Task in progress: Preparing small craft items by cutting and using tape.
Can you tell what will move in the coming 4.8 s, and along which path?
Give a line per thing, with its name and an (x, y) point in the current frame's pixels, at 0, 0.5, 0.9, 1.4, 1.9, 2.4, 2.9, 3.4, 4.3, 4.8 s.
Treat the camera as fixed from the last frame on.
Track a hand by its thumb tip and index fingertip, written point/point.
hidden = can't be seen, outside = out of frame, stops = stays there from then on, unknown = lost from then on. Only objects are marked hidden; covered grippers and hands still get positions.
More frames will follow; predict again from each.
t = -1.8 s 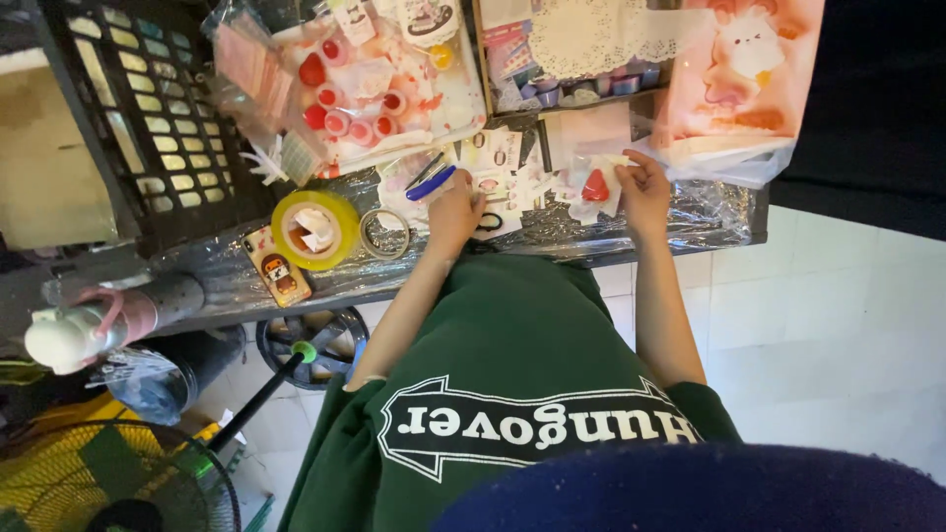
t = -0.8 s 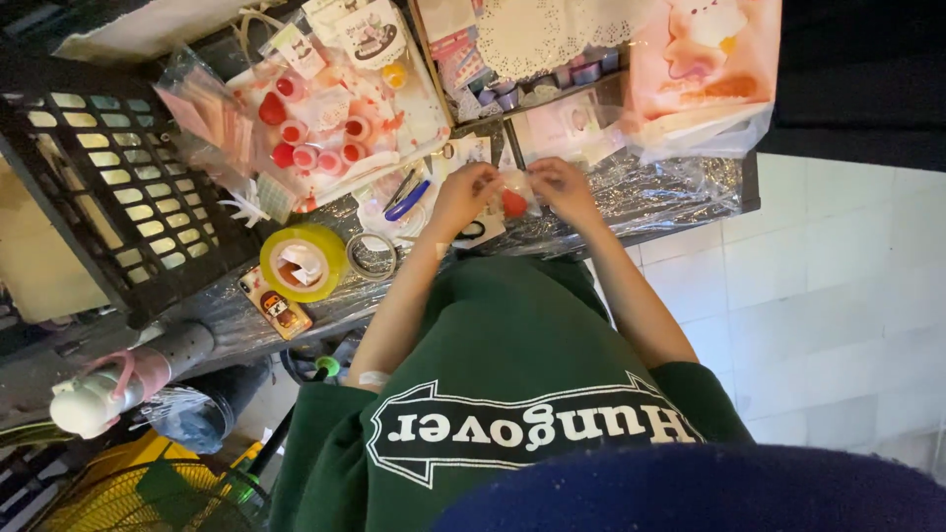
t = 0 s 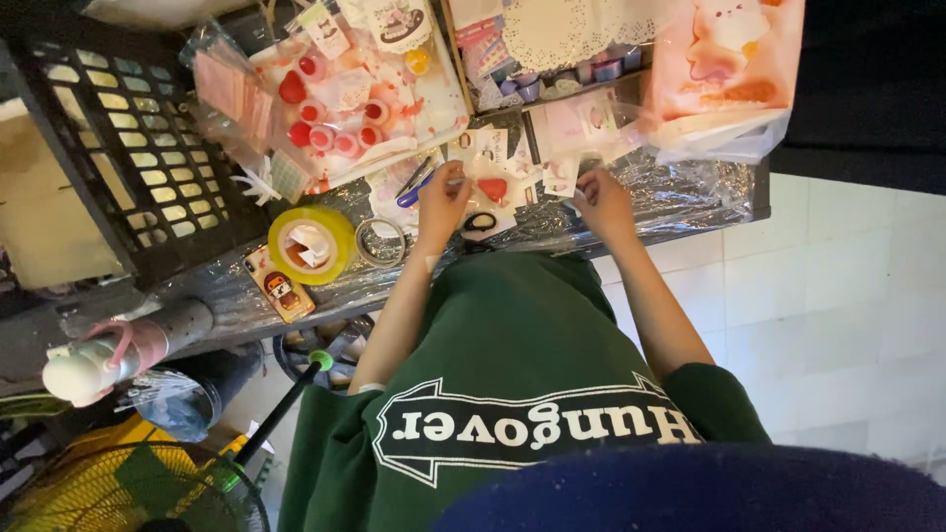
small round pink label: (585, 189) (516, 174) (491, 165) (500, 158) (496, 159) (497, 162) (482, 175) (485, 170) (481, 168) (477, 166)
right hand: (569, 200)/(585, 182) (517, 172)/(515, 168) (487, 167)/(488, 166) (501, 155)/(499, 152) (501, 155)/(499, 149) (495, 159)/(496, 154) (483, 171)/(486, 166) (488, 167)/(491, 160) (496, 174)/(497, 163) (495, 171)/(493, 158)

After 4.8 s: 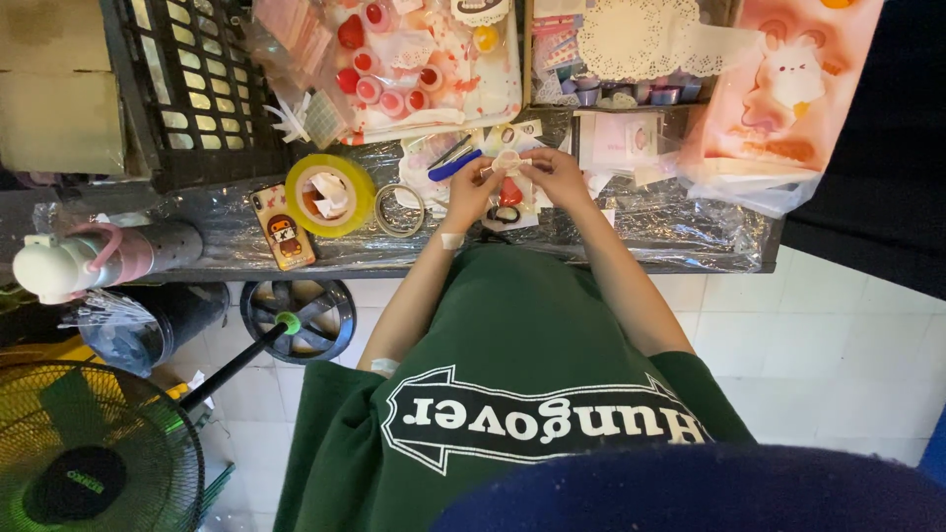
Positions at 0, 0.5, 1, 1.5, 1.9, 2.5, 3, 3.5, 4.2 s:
small round pink label: (506, 160) (503, 157) (505, 155) (504, 153) (505, 155) (503, 153) (503, 157) (501, 156) (465, 158)
left hand: (503, 172)/(500, 164) (499, 169)/(497, 160) (499, 167)/(498, 152) (497, 164)/(496, 153) (499, 164)/(497, 152) (496, 163)/(495, 151) (497, 165)/(497, 153) (496, 166)/(494, 154) (460, 165)/(458, 156)
right hand: (522, 168)/(523, 157) (522, 164)/(521, 153) (521, 164)/(523, 156) (522, 160)/(521, 150) (523, 161)/(523, 157) (535, 149)/(524, 148) (525, 163)/(524, 156) (530, 157)/(524, 153) (531, 158)/(524, 153)

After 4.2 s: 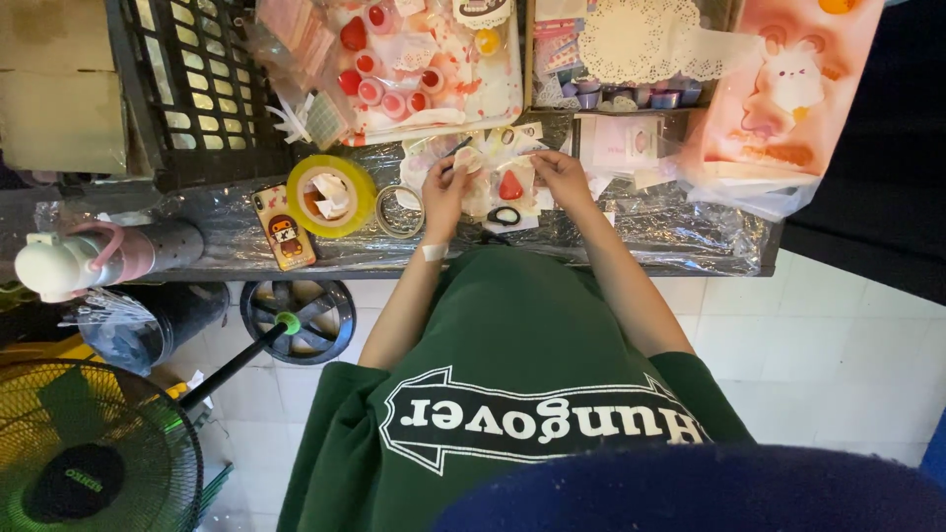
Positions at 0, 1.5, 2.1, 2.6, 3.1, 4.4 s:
left hand: (462, 166)/(461, 158) (482, 181)/(486, 171) (474, 167)/(476, 160) (472, 182)/(466, 163) (495, 194)/(490, 183) (508, 164)/(521, 158)
right hand: (533, 159)/(526, 155) (511, 182)/(507, 166) (513, 181)/(507, 169) (521, 176)/(525, 159) (522, 174)/(523, 161) (531, 176)/(531, 171)

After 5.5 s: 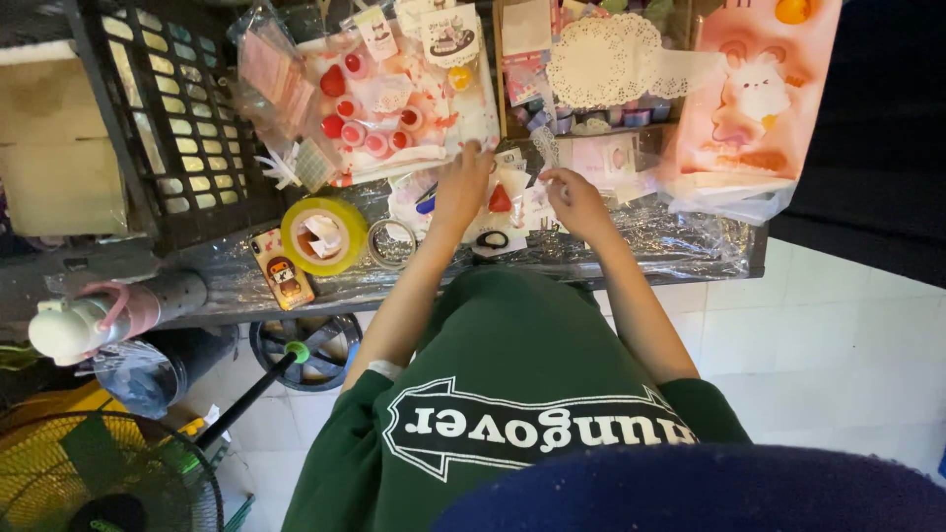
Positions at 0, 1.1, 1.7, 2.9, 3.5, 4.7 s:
white lace ribbon strip: (547, 152) (545, 150) (503, 176) (501, 176) (502, 176) (483, 189)
left hand: (483, 170)/(488, 151) (492, 193)/(491, 182) (494, 195)/(493, 188) (481, 192)/(477, 171) (474, 190)/(474, 187) (478, 192)/(482, 186)
right hand: (548, 192)/(544, 179) (527, 182)/(536, 182) (508, 181)/(519, 174) (508, 194)/(512, 185) (525, 159)/(522, 164) (488, 181)/(486, 177)

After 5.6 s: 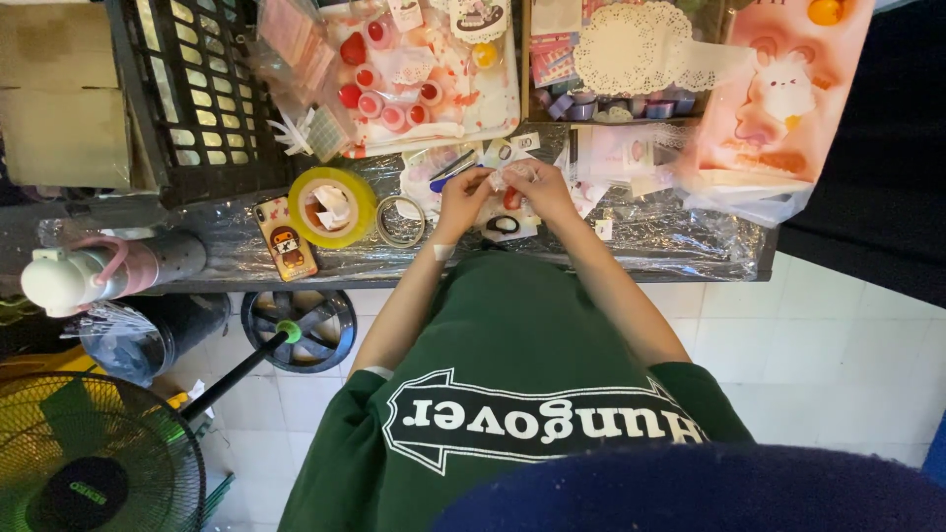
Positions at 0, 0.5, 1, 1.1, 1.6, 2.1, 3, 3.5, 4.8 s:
right hand: (505, 174)/(504, 174) (504, 175)/(515, 176) (516, 174)/(524, 168) (523, 168)/(531, 163) (526, 178)/(526, 172) (530, 177)/(537, 163) (527, 176)/(537, 176) (530, 170)/(530, 166) (529, 168)/(525, 163)

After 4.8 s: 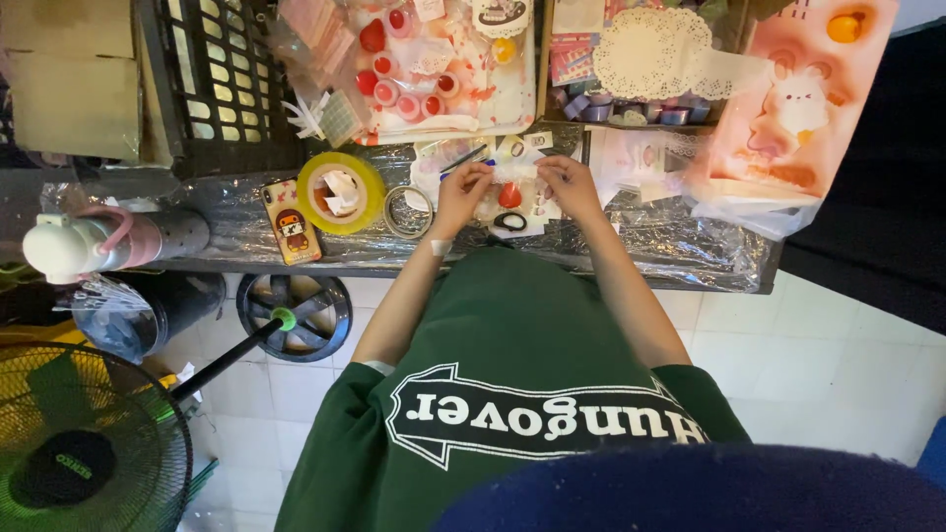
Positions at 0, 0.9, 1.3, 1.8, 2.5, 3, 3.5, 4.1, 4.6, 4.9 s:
white lace ribbon strip: (514, 171) (513, 172) (513, 175) (514, 175) (513, 173) (513, 172) (514, 172) (532, 161) (533, 165) (523, 175)
left hand: (489, 178)/(489, 171) (486, 176)/(489, 173) (487, 177)/(490, 175) (487, 178)/(489, 174) (486, 176)/(489, 173) (484, 176)/(488, 173) (485, 177)/(488, 173) (527, 176)/(528, 145) (533, 181)/(523, 173) (523, 188)/(519, 186)

